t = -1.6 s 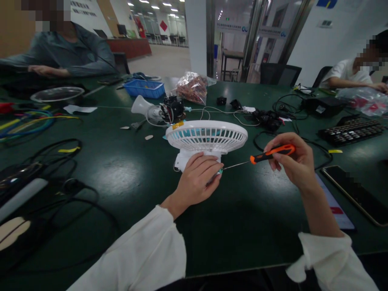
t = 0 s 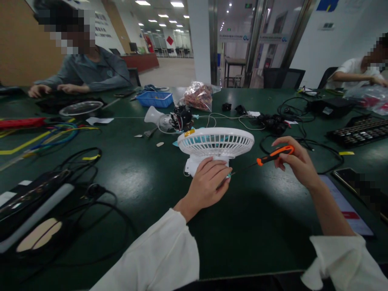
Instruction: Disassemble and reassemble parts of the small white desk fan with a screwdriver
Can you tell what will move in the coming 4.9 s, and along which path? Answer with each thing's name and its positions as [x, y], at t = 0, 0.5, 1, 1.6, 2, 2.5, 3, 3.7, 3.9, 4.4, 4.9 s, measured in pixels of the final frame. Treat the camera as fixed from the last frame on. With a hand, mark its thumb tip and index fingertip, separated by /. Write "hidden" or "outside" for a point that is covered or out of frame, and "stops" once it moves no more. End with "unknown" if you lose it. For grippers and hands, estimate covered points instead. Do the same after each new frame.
right hand: [278, 155]/[274, 148] [280, 154]/[274, 146] [275, 153]/[272, 139] [274, 153]/[271, 136] [276, 153]/[271, 139] [276, 152]/[272, 148] [277, 152]/[271, 151] [278, 154]/[272, 141] [272, 150]/[266, 144] [274, 154]/[268, 149] [275, 157]/[268, 157]

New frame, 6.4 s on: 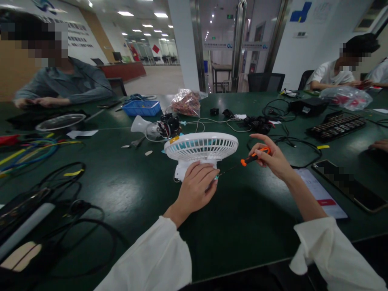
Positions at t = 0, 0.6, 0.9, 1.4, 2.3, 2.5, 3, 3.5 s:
right hand: [255, 154]/[251, 137] [252, 153]/[247, 148] [257, 161]/[253, 154] [256, 164]/[252, 161] [258, 161]/[257, 164] [256, 156]/[259, 171] [259, 168]/[256, 164] [254, 158]/[258, 173]

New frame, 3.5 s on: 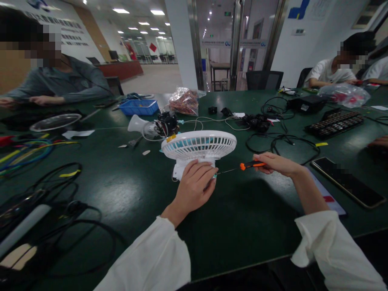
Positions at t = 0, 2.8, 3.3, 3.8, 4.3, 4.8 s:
orange and black screwdriver: [247, 166] [236, 165] [230, 170] [231, 172] [249, 162] [248, 159]
right hand: [252, 156]/[256, 171] [242, 156]/[242, 155] [234, 169]/[232, 166] [228, 171]/[229, 172] [247, 151]/[251, 158] [249, 151]/[252, 157]

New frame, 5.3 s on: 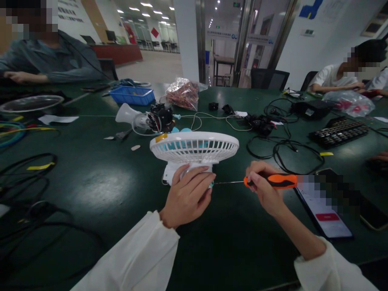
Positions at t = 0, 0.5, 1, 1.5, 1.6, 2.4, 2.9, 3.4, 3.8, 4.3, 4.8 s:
orange and black screwdriver: [257, 181] [260, 187] [257, 184] [259, 186] [259, 187] [257, 180] [256, 180] [257, 180] [256, 178] [255, 175] [254, 173]
right hand: [249, 174]/[250, 182] [241, 179]/[244, 188] [241, 177]/[248, 186] [242, 177]/[249, 189] [241, 178]/[249, 190] [242, 170]/[246, 180] [241, 170]/[246, 180] [240, 175]/[251, 178] [241, 171]/[253, 176] [252, 168]/[248, 176] [257, 162]/[248, 172]

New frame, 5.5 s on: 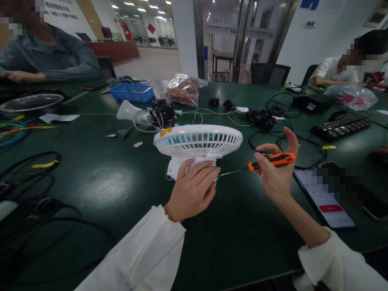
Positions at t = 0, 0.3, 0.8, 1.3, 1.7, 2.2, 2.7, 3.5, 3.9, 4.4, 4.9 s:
right hand: [256, 156]/[285, 131] [281, 160]/[288, 133] [272, 154]/[271, 148] [274, 152]/[268, 141] [275, 151]/[268, 144] [267, 153]/[281, 134] [277, 157]/[269, 147] [271, 160]/[270, 141] [266, 149]/[266, 146] [272, 151]/[271, 143] [274, 152]/[273, 139]

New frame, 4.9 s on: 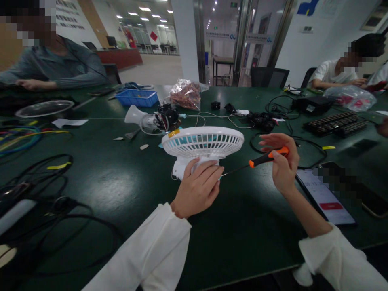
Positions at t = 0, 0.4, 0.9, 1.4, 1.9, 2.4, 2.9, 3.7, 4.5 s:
orange and black screwdriver: [258, 162] [257, 160] [257, 164] [255, 160] [256, 164] [256, 163] [254, 158] [285, 136] [273, 140]
right hand: [273, 151]/[272, 138] [264, 150]/[264, 144] [261, 153]/[266, 143] [263, 161]/[263, 135] [261, 155]/[257, 141] [260, 158]/[262, 136] [263, 160]/[265, 129] [311, 132]/[292, 127] [280, 137]/[280, 134]

